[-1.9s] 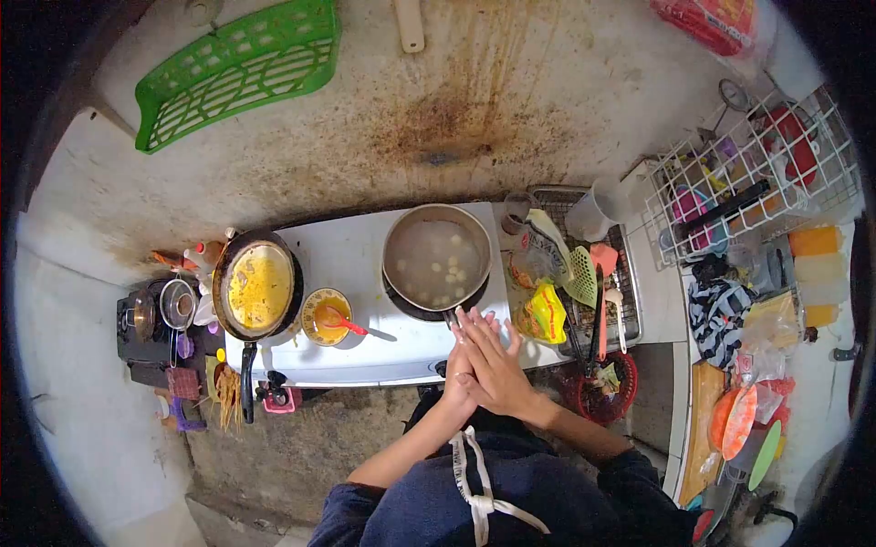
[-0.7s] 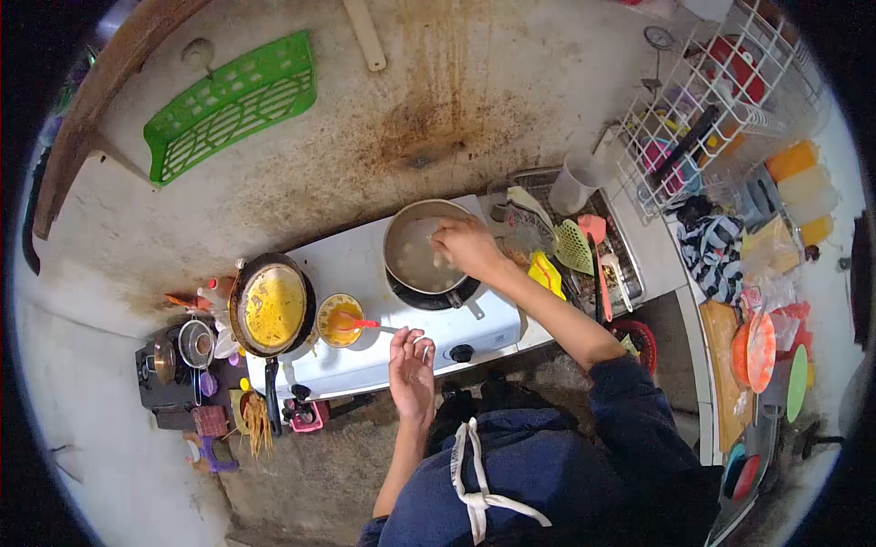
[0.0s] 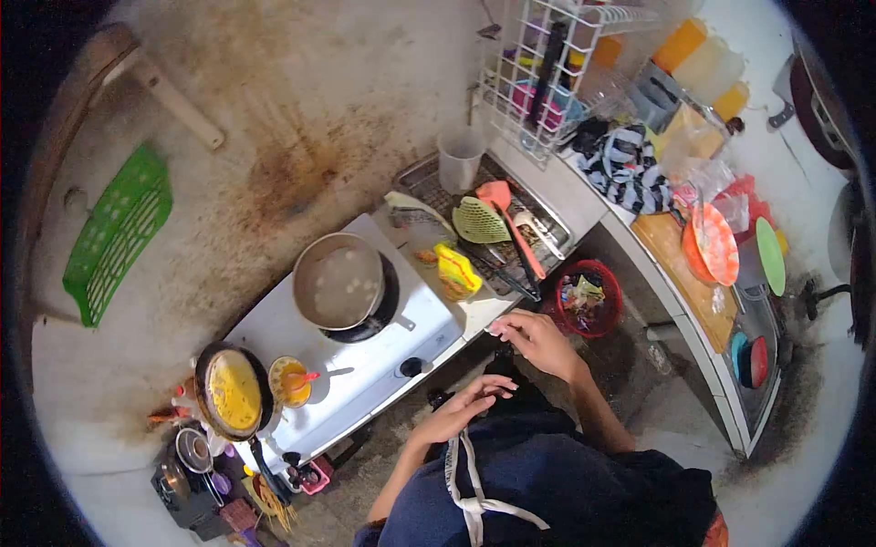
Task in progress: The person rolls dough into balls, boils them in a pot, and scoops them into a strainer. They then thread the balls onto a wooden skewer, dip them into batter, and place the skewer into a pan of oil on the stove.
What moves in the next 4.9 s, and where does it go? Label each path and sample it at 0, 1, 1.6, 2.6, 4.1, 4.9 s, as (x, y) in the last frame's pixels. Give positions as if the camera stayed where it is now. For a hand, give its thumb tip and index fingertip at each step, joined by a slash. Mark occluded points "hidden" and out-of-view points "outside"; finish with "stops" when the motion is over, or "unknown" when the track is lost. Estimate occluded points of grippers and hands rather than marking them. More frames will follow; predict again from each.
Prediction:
left hand: (497, 399)/(510, 385) (606, 199)/(594, 174) (664, 258)/(661, 234) (731, 315)/(733, 305) (765, 335)/(757, 318) (784, 272)/(782, 254)
right hand: (503, 330)/(495, 323) (629, 238)/(609, 207) (670, 272)/(670, 246) (732, 369)/(729, 334) (789, 335)/(781, 307) (778, 364)/(779, 324)

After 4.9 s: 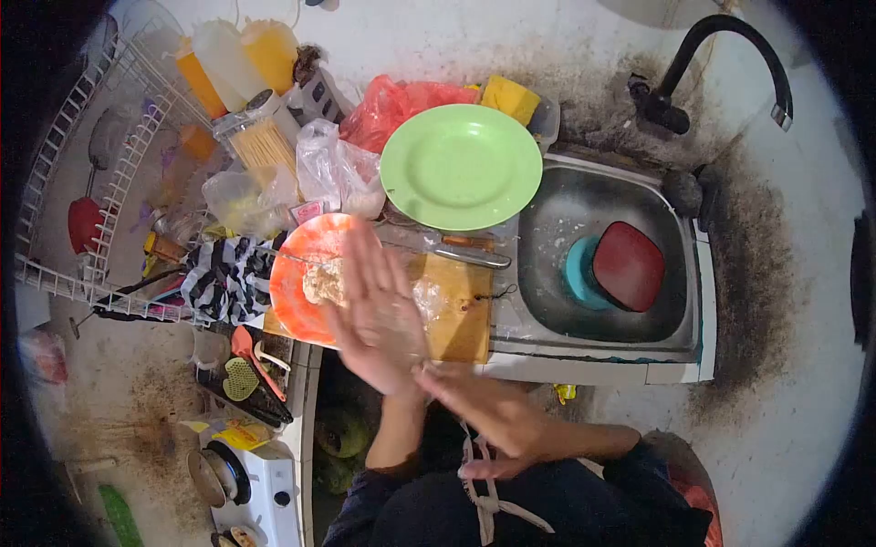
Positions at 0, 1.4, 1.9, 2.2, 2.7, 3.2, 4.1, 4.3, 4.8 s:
orange and white bowl of dough: (315, 279) (315, 279) (315, 279) (315, 279) (320, 280) (300, 298) (287, 291) (290, 284) (286, 283)
small metal mesh strainer: hidden hidden hidden hidden hidden hidden hidden (298, 227) (237, 366)
left hand: (317, 301)/(344, 225) (361, 341)/(382, 295) (458, 409)/(451, 339) (295, 316)/(322, 266) (278, 332)/(254, 303) (259, 343)/(251, 318) (257, 338)/(253, 314) (265, 332)/(258, 310) (252, 422)/(265, 385)
right hand: (448, 470)/(426, 373) (436, 401)/(416, 353) (428, 307)/(419, 233) (343, 426)/(334, 356) (356, 278)/(373, 247) (339, 267)/(341, 271) (312, 239)/(324, 231) (302, 295)/(309, 296) (303, 461)/(294, 461)

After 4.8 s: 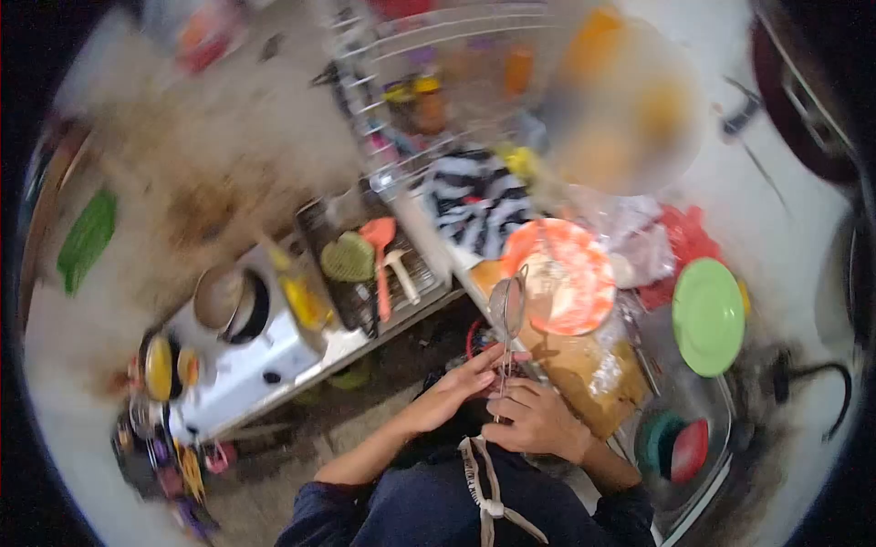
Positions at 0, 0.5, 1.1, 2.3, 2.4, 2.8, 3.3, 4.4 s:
small metal mesh strainer: (506, 306) (303, 389) (234, 400) (228, 356) (242, 344) (241, 323) (220, 335) (165, 369)
small cream plastic ladle: (400, 269) (400, 269) (400, 269) (400, 269) (400, 269) (399, 266) (409, 257) (213, 276)
long black utensil: (374, 289) (374, 289) (374, 289) (382, 276) (355, 294) stops
left hand: (494, 371)/(510, 343) (326, 421)/(334, 407) (245, 432)/(246, 420) (233, 394)/(236, 383) (247, 383)/(249, 373) (253, 363)/(253, 353) (234, 371)/(232, 360) (183, 401)/(182, 396)
right hand: (491, 433)/(491, 430) (355, 460)/(352, 459) (352, 325)/(369, 295) (367, 319)/(393, 290) (360, 317)/(385, 288) (405, 290)/(416, 283) (421, 281)/(423, 275) (216, 276)/(214, 268)

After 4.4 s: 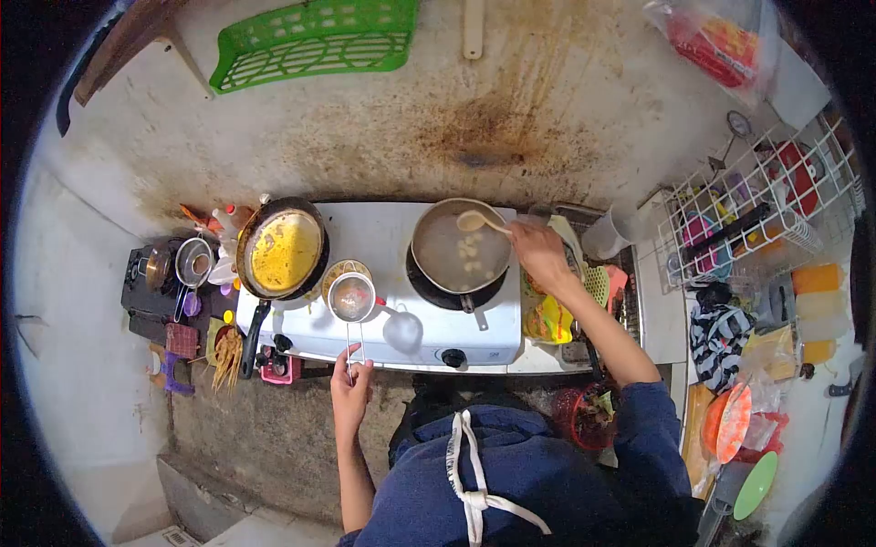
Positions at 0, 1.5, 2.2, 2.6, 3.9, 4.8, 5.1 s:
small metal mesh strainer: (352, 297) (375, 267) (374, 274) (375, 274) (370, 279) (375, 278) (393, 276)
small cream plastic ladle: (478, 222) (467, 223) (443, 259) (447, 262) (468, 249) (454, 274) (460, 280)
left hand: (370, 361)/(360, 346) (395, 336)/(382, 316) (396, 344)/(382, 323) (395, 344)/(381, 323) (394, 349)/(378, 328) (396, 346)/(381, 326) (401, 341)/(397, 334)
right hand: (514, 240)/(515, 229) (497, 247)/(495, 238) (466, 255)/(467, 254) (476, 253)/(477, 253) (490, 248)/(492, 242) (486, 299)/(484, 288) (484, 325)/(480, 312)

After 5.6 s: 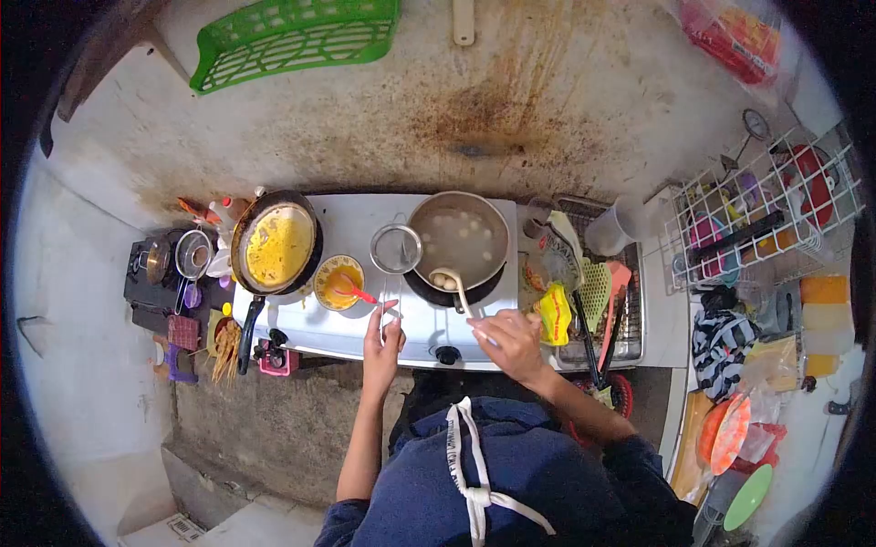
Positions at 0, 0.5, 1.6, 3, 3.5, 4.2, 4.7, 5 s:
small metal mesh strainer: (396, 249) (426, 239) (407, 213) (393, 229) (398, 228) (398, 230) (419, 244) (432, 253)
small cream plastic ladle: (452, 282) (482, 237) (475, 232) (434, 266) (451, 280) (450, 281) (469, 250) (475, 222)
boiled dough balls: (443, 282) (470, 239) (404, 219) (388, 234) (395, 233) (395, 235) (416, 248) (429, 254)
left hand: (397, 318)/(396, 304) (421, 304)/(419, 305) (397, 283)/(397, 287) (385, 301)/(387, 299) (390, 298)/(391, 298) (392, 302)/(393, 301) (412, 309)/(412, 310) (426, 313)/(425, 314)
right hand: (477, 333)/(473, 321) (548, 254)/(542, 246) (499, 250)/(499, 243) (454, 290)/(454, 280) (482, 337)/(476, 325) (477, 340)/(471, 329) (530, 245)/(524, 241) (534, 230)/(529, 222)

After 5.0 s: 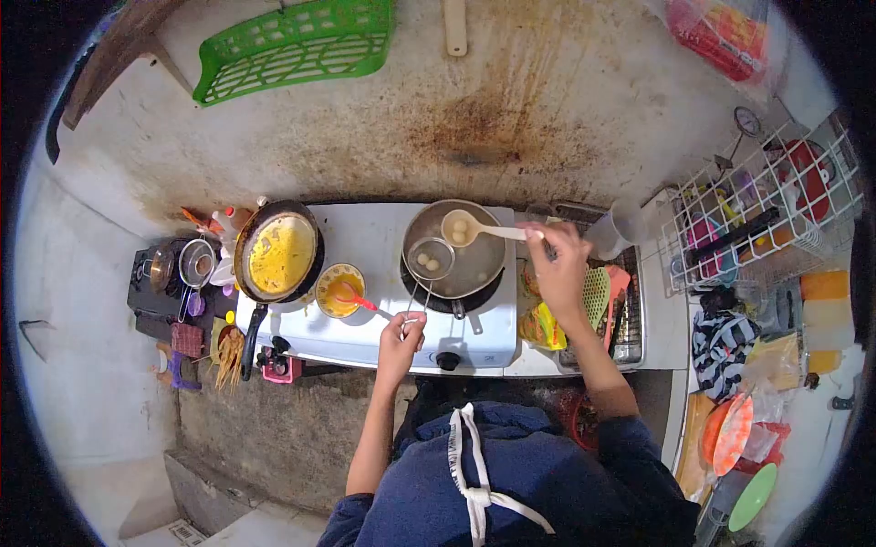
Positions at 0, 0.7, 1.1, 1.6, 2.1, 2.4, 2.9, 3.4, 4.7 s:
small metal mesh strainer: (430, 260) (400, 238) (401, 239) (393, 244) (391, 247) (386, 247) (384, 245) (379, 246) (368, 252)
small cream plastic ladle: (469, 228) (485, 227) (473, 230) (444, 241) (427, 252) (424, 265) (443, 286) (450, 288) (426, 255)
boiled dough balls: (427, 261) (399, 241) (399, 242) (391, 245) (389, 249) (385, 248) (383, 246) (378, 248) (367, 255)
left hand: (424, 318)/(424, 319) (395, 302)/(396, 303) (396, 305)/(396, 304) (389, 309)/(389, 308) (385, 312)/(387, 310) (382, 313)/(383, 313) (379, 310)/(380, 309) (373, 312)/(377, 309) (366, 320)/(368, 317)
right hand: (527, 235)/(523, 228) (513, 240)/(512, 231) (487, 234)/(490, 227) (463, 224)/(466, 226) (447, 233)/(451, 233) (441, 264)/(443, 261) (467, 331)/(463, 322) (483, 333)/(476, 323) (446, 241)/(449, 240)

